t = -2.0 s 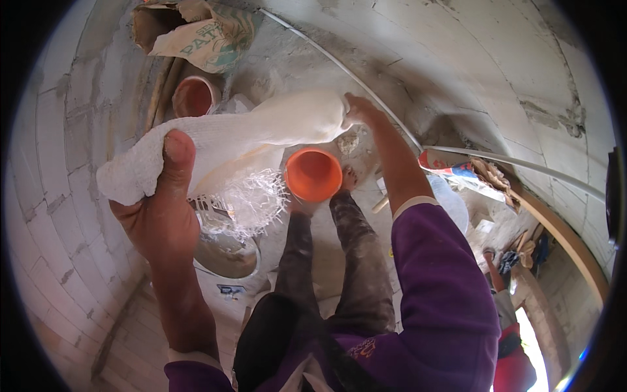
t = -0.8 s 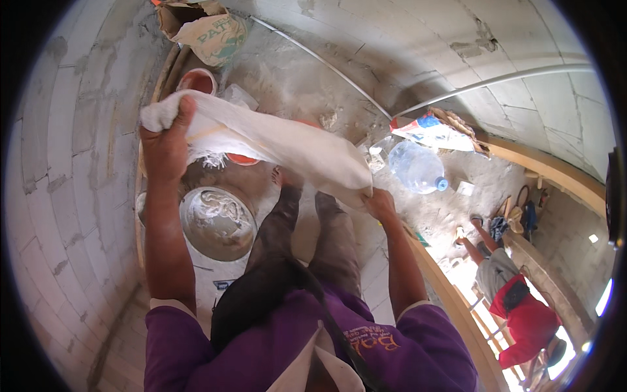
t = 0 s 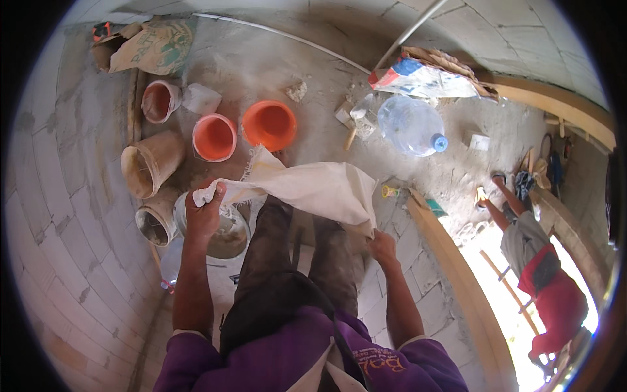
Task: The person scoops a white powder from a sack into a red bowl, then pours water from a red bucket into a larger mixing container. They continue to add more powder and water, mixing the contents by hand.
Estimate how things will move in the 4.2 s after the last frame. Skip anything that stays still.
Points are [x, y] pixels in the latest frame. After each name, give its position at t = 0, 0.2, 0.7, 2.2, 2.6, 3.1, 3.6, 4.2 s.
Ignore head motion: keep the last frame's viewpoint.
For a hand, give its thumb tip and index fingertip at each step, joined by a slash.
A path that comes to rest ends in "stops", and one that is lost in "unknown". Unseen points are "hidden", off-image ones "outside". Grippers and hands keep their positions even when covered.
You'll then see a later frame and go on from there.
left hand: [221, 184]/[222, 183] [225, 162]/[226, 162] [232, 136]/[232, 142] [240, 99]/[240, 102] [248, 101]/[246, 103] [236, 104]/[237, 109] [253, 112]/[248, 101] [285, 126]/[278, 125]
right hand: [368, 240]/[371, 236] [371, 245]/[374, 242] [363, 253]/[366, 251] [321, 270]/[325, 274] [316, 266]/[319, 269] [311, 276]/[314, 280] [301, 287]/[303, 288] [299, 298]/[300, 295]

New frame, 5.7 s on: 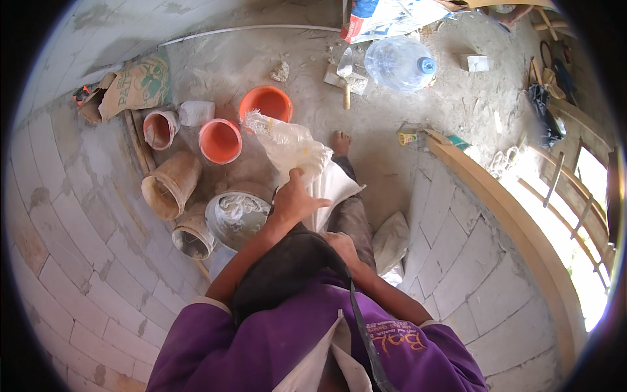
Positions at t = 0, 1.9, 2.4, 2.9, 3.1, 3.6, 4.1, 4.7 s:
white woven sack: [302, 165] [296, 167] [293, 179] [279, 166] [277, 164] [272, 159] [273, 155] [279, 165]
left hand: [325, 201]/[296, 172] [307, 214]/[307, 192] [260, 164]/[258, 157] [233, 131]/[235, 127] [229, 127]/[229, 123] [227, 112]/[228, 110] [229, 113]/[226, 116] [233, 130]/[236, 131]
right hand: [313, 248]/[322, 246] [317, 204]/[310, 204] [320, 217]/[320, 216] [318, 221]/[314, 225] [314, 226]/[312, 229] [305, 243]/[306, 239] [299, 228]/[295, 230] [310, 235]/[306, 237]

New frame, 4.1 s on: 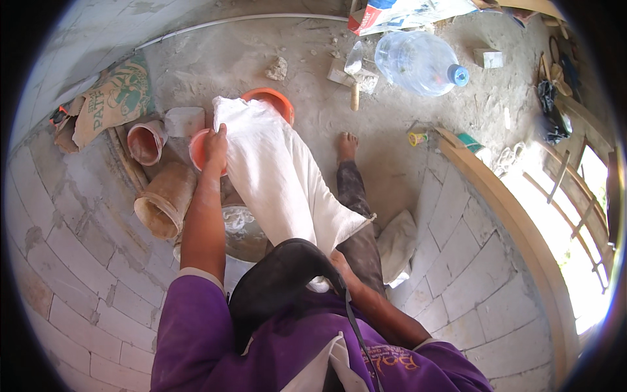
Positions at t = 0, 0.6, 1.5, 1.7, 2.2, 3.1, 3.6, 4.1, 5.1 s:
white woven sack: [279, 176] [287, 188] [303, 199] [300, 199] [299, 191] [324, 192] [322, 188] [319, 185] [327, 196]
left hand: [222, 125]/[219, 127] [229, 145]/[232, 145] [235, 155]/[238, 159] [233, 154]/[237, 158] [232, 142]/[236, 145] [291, 134]/[289, 130] [281, 127]/[277, 124] [279, 122]/[270, 122] [288, 134]/[282, 128]
right hand: [315, 262]/[311, 264] [327, 266]/[322, 267] [348, 287]/[345, 278] [342, 290]/[337, 279] [350, 265]/[342, 259] [377, 248]/[373, 235] [379, 248]/[376, 232] [390, 251]/[386, 232] [404, 275]/[401, 255]

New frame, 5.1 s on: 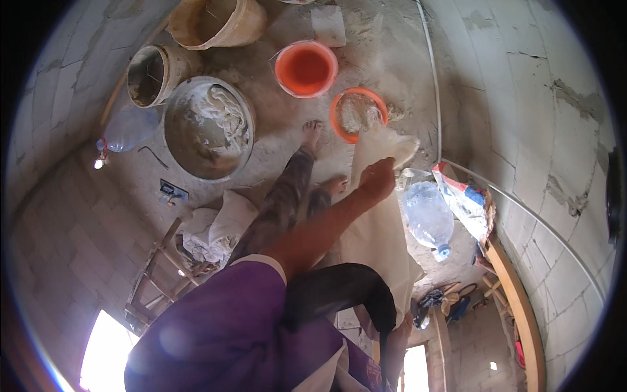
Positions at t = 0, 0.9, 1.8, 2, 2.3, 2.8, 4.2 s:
white woven sack: [377, 230] [371, 239] [360, 248] [351, 245] [337, 221] [307, 150] [288, 98]
left hand: [392, 172]/[393, 163] [384, 177]/[386, 165] [373, 210]/[381, 199] [363, 203]/[371, 191] [340, 165]/[347, 150] [320, 84]/[321, 77] [257, 134]/[272, 141]
right hand: [384, 314]/[389, 303] [374, 321]/[379, 308] [364, 294]/[362, 287] [363, 292]/[362, 282] [356, 283]/[354, 272] [317, 257]/[316, 241] [273, 153]/[272, 150]

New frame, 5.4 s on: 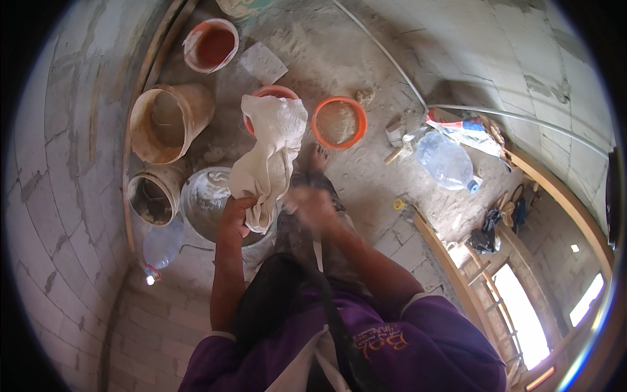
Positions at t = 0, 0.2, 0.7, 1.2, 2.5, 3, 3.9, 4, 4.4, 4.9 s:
white woven sack: [269, 157] [271, 156] [273, 164] [265, 171] [259, 162] [269, 172] [257, 163] [257, 159] [238, 155] [240, 161]
left hand: [258, 197]/[259, 187] [262, 201]/[263, 188] [276, 210]/[273, 193] [258, 214]/[258, 196] [216, 207]/[216, 196] [214, 241]/[216, 217] [220, 243]/[206, 223] [213, 234]/[203, 218] [168, 216]/[161, 206] [173, 228]/[166, 220]
right hand: [288, 196]/[289, 192] [301, 155]/[302, 165] [297, 168]/[298, 166] [300, 206]/[300, 190] [289, 196]/[290, 181] [332, 200]/[335, 189] [368, 173]/[369, 160] [366, 160]/[368, 145] [355, 107]/[359, 98] [357, 91]/[367, 84]

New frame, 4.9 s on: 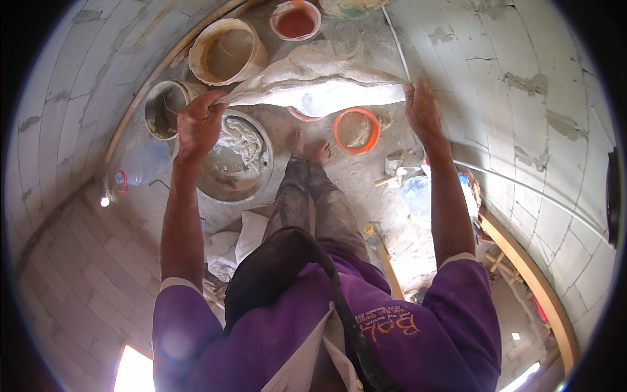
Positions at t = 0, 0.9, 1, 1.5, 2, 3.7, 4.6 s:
white woven sack: [315, 84] [306, 98] [306, 98] [301, 91] [310, 107] [289, 79] [404, 78]
left hand: [225, 102]/[224, 93] [214, 114]/[212, 105] [212, 111]/[210, 103] [205, 97]/[202, 85] [211, 120]/[206, 109] [163, 139]/[159, 117] [293, 50]/[275, 29]
right hand: [403, 89]/[410, 89] [403, 99]/[409, 99] [406, 97]/[413, 97] [427, 82]/[434, 83] [432, 95]/[440, 98] [461, 47]/[458, 41] [517, 74]/[512, 63]

